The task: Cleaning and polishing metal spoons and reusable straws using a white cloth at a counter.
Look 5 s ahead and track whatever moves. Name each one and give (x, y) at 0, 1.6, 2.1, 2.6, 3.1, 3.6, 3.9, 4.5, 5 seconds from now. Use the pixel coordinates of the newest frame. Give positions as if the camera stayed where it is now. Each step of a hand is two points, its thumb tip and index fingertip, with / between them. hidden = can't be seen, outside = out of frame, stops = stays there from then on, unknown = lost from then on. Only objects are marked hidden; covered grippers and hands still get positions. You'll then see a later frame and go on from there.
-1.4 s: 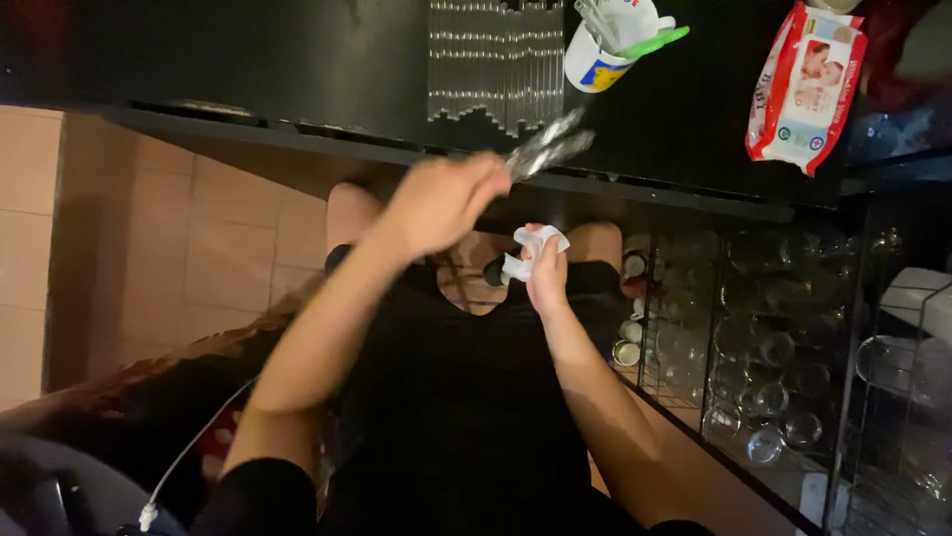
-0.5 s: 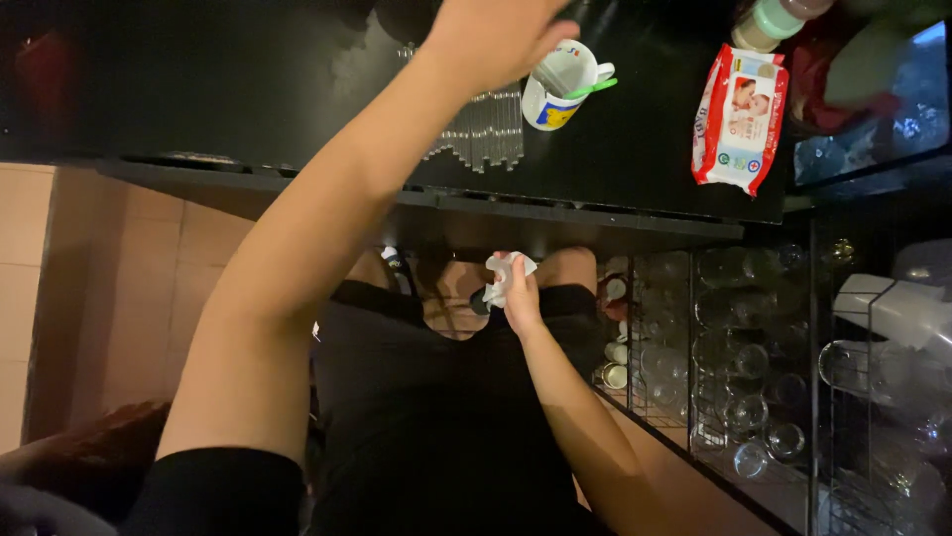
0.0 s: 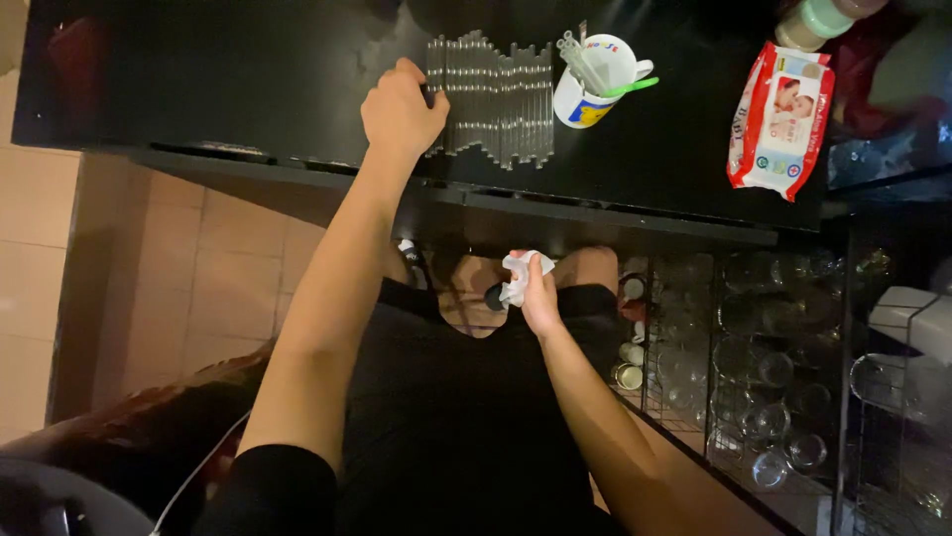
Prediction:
white cloth wipe: (524, 274) (534, 275) (529, 279) (530, 283) (529, 285) (528, 285) (528, 285) (560, 263) (545, 260)
bunch of glass straws: (436, 95) (583, 89) (597, 63) hidden hidden hidden hidden hidden hidden
bunch of glass straws: (455, 94) (455, 94) (455, 94) (455, 94) (456, 101) (441, 81) (432, 131) (494, 235) (528, 277)
left hand: (439, 94)/(415, 81) (544, 136)/(545, 118) (591, 9)/(595, 10) unknown
right hand: (539, 252)/(514, 253) (562, 255)/(533, 253) (546, 254)/(526, 257) (544, 256)/(525, 259) (542, 257)/(523, 261) (541, 259)/(522, 263) (542, 259)/(521, 262) (591, 265)/(557, 253) (546, 248)/(536, 266)

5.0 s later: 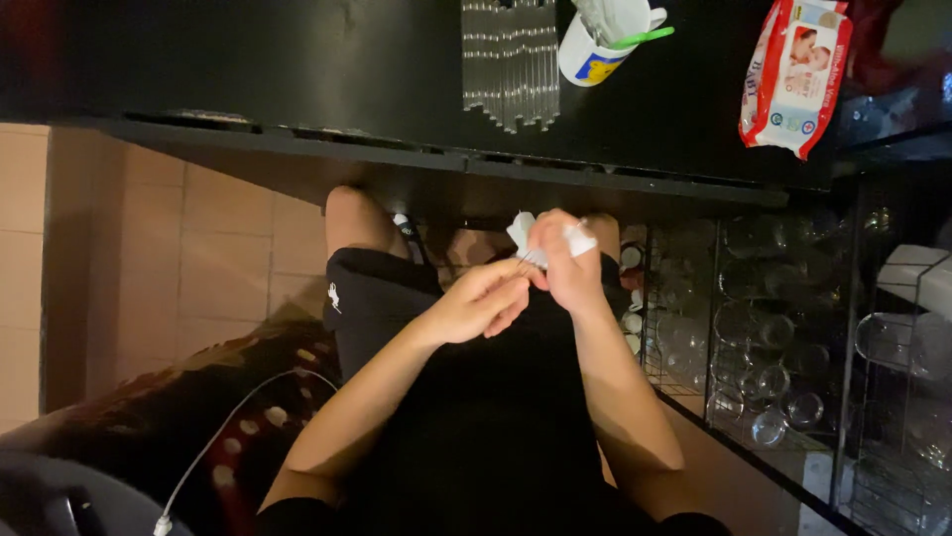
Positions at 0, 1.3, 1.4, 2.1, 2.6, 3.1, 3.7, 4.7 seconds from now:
white cloth wipe: (547, 237) (525, 252) (525, 252) (525, 260) (522, 260) (520, 263) (538, 243) (589, 234)
bunch of glass straws: (534, 258) (620, 40) (633, 7) hidden hidden hidden hidden hidden
bunch of glass straws: (473, 54) (473, 54) (473, 54) (473, 54) (465, 56) (442, 38) (468, 210) (564, 237)
right hand: (549, 224)/(539, 243) (535, 230)/(515, 228) (536, 230)/(515, 229) (535, 234)/(516, 235) (531, 233)/(514, 233) (531, 236)/(513, 236) (550, 226)/(523, 219) (588, 212)/(577, 212)

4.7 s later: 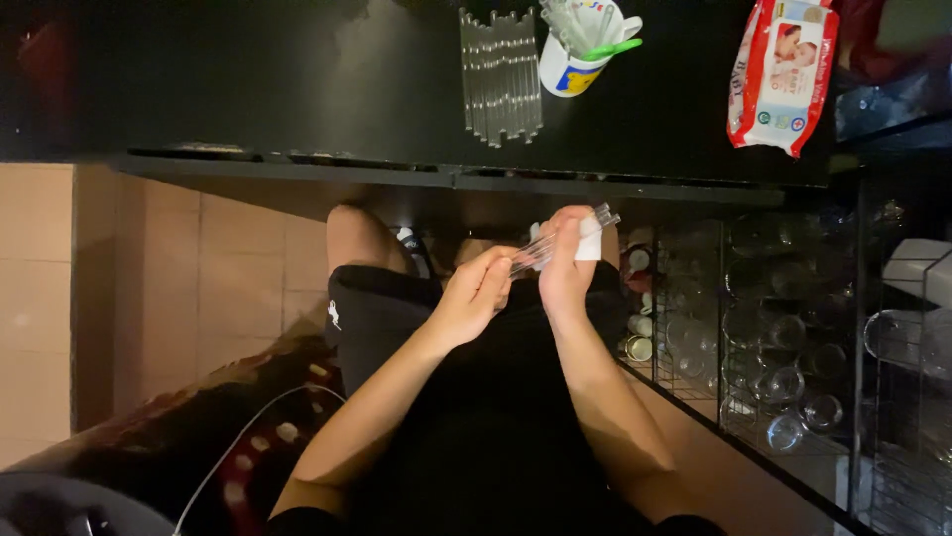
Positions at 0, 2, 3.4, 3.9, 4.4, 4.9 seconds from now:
white cloth wipe: (573, 241) (536, 264) (557, 248) (589, 243) outside outside
bunch of glass straws: (472, 76) (472, 76) (519, 262) (547, 265) outside (638, 18)
right hand: (570, 219)/(560, 220) (542, 238)/(527, 239) (532, 244)/(518, 246) (560, 240)/(552, 247) outside outside

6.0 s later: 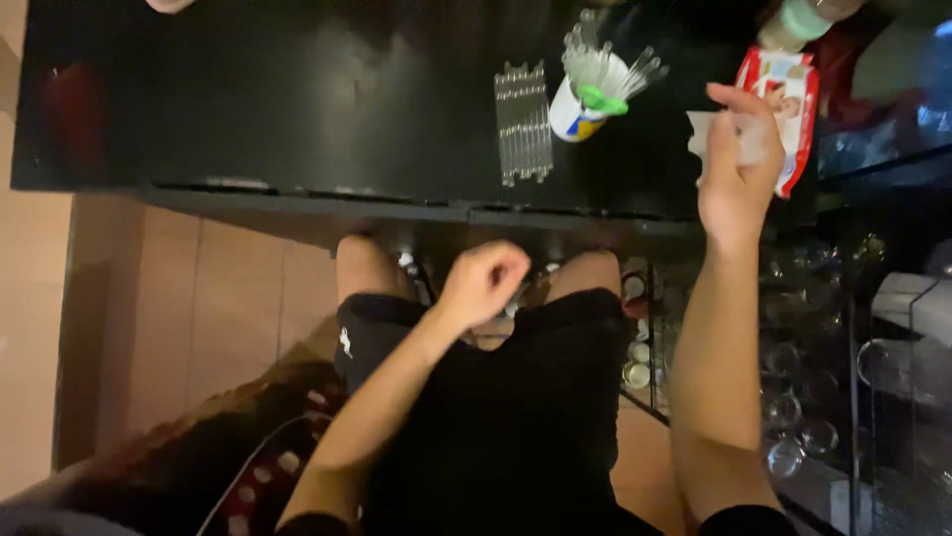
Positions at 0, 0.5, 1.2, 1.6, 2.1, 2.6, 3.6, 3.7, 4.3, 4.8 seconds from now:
white cloth wipe: (721, 141) (540, 309) (545, 316) (573, 290) (556, 297) (568, 297) (702, 68) (719, 39) (670, 49) (663, 48)
bunch of glass straws: (506, 125) (498, 125) (483, 115) (546, 296) (516, 306) (526, 304) (643, 74) (657, 48) (625, 88) (620, 88)
left hand: (520, 267)/(520, 264) (506, 152)/(481, 124) (469, 153)/(462, 138) (530, 321)/(549, 315) (476, 288)/(506, 303) (499, 307)/(514, 332) (487, 286)/(489, 271) (489, 286)/(492, 274) (493, 295)/(497, 293) (496, 302)/(500, 297)
right hand: (707, 120)/(700, 106) (540, 290)/(521, 285) (545, 292)/(526, 290) (561, 274)/(548, 268) (547, 276)/(546, 274) (564, 277)/(566, 277) unknown

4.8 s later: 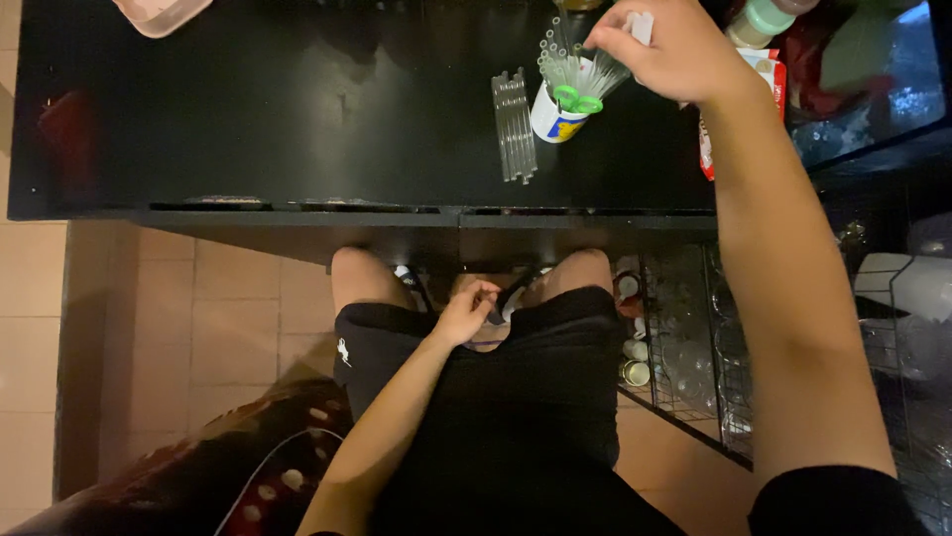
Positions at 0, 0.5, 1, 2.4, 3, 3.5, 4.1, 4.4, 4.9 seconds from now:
white cloth wipe: (640, 30) (617, 47) (688, 46) (544, 290) (600, 256) (657, 10) (602, 60) (684, 79) (560, 294)
bunch of glass straws: (503, 128) (503, 128) (503, 128) (525, 184) (561, 270) (609, 41) (588, 66) hidden hidden
left hand: (492, 297)/(496, 292) (496, 303)/(498, 297) (496, 301)/(498, 297) (508, 238)/(507, 233) (528, 305)/(530, 282) (495, 309)/(498, 291) (491, 308)/(494, 298) (519, 280)/(521, 278) (517, 142)/(491, 127)
right hand: (600, 42)/(598, 46) (597, 47)/(592, 46) (667, 63)/(678, 30) (554, 259)/(532, 254) (603, 227)/(591, 231) outside (584, 78)/(595, 57) (643, 90)/(651, 66) (552, 285)/(549, 279)

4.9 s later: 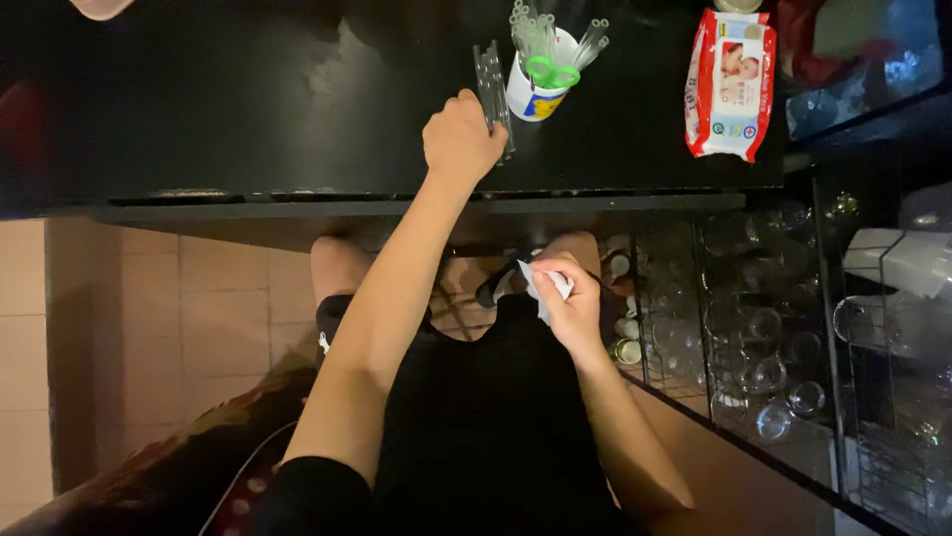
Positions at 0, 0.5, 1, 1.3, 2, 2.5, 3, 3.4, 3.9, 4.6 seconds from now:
white cloth wipe: (544, 286) (552, 282) (584, 261) (658, 190) (625, 2) (644, 54) (547, 249) (557, 284) (565, 267) outside
bunch of glass straws: (489, 101) (464, 114) (547, 258) (610, 191) (598, 41) hidden hidden hidden hidden hidden
bunch of glass straws: (503, 95) (503, 95) (503, 95) (503, 95) (503, 95) (503, 95) (499, 99) (470, 145) (538, 274) (620, 5)
left hand: (498, 127)/(471, 111) (470, 151)/(446, 143) (527, 285)/(534, 274) (519, 269)/(511, 219) (487, 309)/(498, 286) (501, 306)/(508, 292) (514, 128)/(488, 122) (474, 180)/(460, 178) (522, 301)/(521, 290) (485, 302)/(471, 284)
right hand: (537, 276)/(534, 270) (547, 262)/(542, 251) (578, 234)/(570, 229) (719, 146)/(691, 170) (591, 9)/(600, 5) (598, 18)/(592, 1) (542, 234)/(533, 213) (550, 257)/(538, 247) (566, 237)/(553, 242) outside

